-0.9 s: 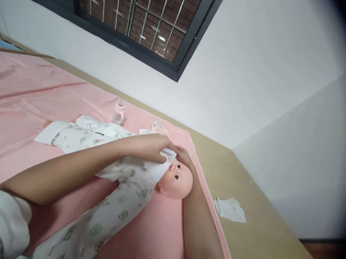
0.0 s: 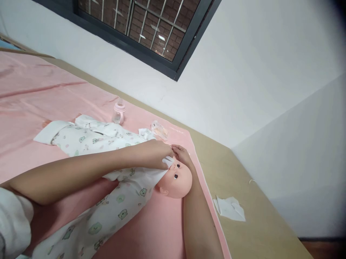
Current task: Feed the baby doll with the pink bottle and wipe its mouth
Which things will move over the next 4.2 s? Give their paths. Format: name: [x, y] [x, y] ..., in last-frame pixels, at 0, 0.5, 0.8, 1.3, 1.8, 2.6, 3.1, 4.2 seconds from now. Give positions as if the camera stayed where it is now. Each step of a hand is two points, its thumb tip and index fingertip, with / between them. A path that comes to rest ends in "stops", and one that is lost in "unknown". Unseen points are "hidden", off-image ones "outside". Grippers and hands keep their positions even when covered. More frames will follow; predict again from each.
white wiping cloth: [162, 169] [159, 166] [162, 163] [165, 161] [165, 164] [161, 167] [160, 166] [166, 164]
left hand: [163, 164]/[160, 163] [163, 159]/[161, 158] [164, 157]/[165, 160] [165, 154]/[170, 159] [167, 157]/[171, 162] [164, 165]/[163, 167] [162, 161]/[159, 160] [167, 160]/[172, 162]
right hand: [173, 148]/[172, 146] [172, 147]/[172, 145] [171, 148]/[171, 146] [168, 154]/[167, 150] [170, 149]/[170, 147] stops

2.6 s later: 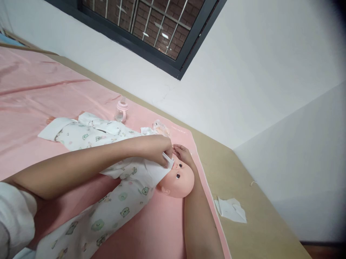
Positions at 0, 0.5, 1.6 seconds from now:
left hand: [166, 165]/[165, 166] [164, 160]/[162, 159] [170, 160]/[175, 161]

